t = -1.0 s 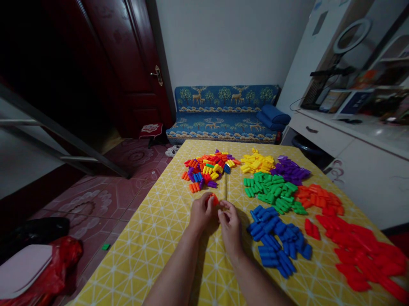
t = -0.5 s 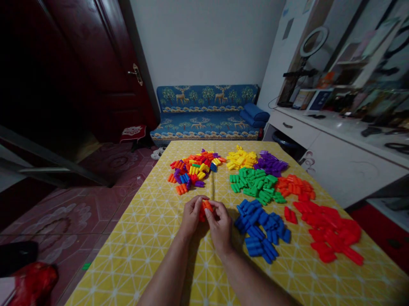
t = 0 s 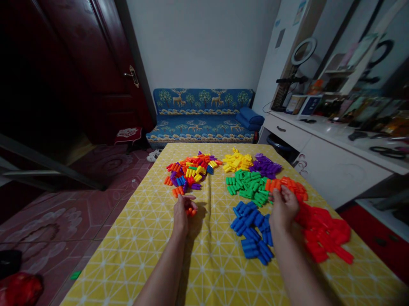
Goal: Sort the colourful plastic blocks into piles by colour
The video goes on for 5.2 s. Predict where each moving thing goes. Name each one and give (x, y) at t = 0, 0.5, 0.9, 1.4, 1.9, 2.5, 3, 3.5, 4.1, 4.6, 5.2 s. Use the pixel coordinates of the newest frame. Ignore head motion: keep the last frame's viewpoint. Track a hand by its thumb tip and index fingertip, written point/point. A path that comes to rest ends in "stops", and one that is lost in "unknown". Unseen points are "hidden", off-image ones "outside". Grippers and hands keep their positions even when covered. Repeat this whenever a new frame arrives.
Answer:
orange plastic block: (191, 212) (196, 213) (203, 221) (287, 186) hidden hidden hidden hidden hidden hidden hidden
red plastic block: (190, 181) (190, 181) (190, 181) (190, 181) (190, 181) (190, 181) (188, 184) (201, 201) (207, 204) (287, 202) (293, 216)
purple plastic block: (196, 187) (196, 187) (196, 187) (196, 187) (196, 187) (199, 187) (198, 197) (196, 211) (186, 210) (187, 210) (195, 215)
left hand: (181, 193)/(195, 199) (191, 195)/(202, 198) (202, 205)/(211, 200) (199, 198)/(207, 197) (189, 200)/(193, 195) (197, 192)/(199, 183) (193, 191)/(197, 189) (193, 197)/(196, 204) (187, 197)/(194, 200) (189, 196)/(196, 201) (200, 200)/(203, 204)
right hand: (274, 186)/(279, 185) (272, 191)/(280, 185) (208, 226)/(197, 218) (282, 183)/(286, 180) (205, 203)/(208, 194) (200, 209)/(198, 203) (201, 209)/(200, 203) (205, 204)/(205, 194) (208, 204)/(207, 205) (292, 199)/(293, 196) (282, 206)/(281, 211)

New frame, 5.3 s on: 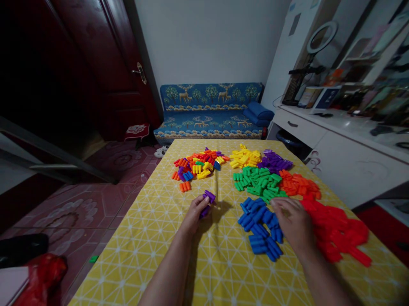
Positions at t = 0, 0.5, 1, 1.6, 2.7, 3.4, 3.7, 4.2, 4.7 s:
purple plastic block: (210, 197) (223, 201) (266, 159) hidden hidden hidden hidden hidden hidden
handful of mixed-colour blocks: hidden hidden hidden hidden (196, 171) (196, 171) (197, 167) (195, 168) (192, 191)
blue plastic block: (217, 166) (217, 166) (217, 166) (217, 166) (217, 166) (217, 166) (217, 166) (225, 169) (225, 169)
left hand: (210, 198)/(213, 204) (216, 202)/(219, 210) (203, 192)/(213, 194) (200, 192)/(213, 193) (208, 193)/(214, 194) (199, 181)/(193, 169) (208, 174)/(205, 159) (210, 176)/(208, 166) (202, 200)/(202, 189)
right hand: (273, 203)/(270, 204) (223, 204)/(216, 195) (261, 161)/(264, 153) (211, 209)/(206, 205) (233, 181)/(235, 172) (209, 209)/(205, 202) (208, 207)/(204, 203) stops

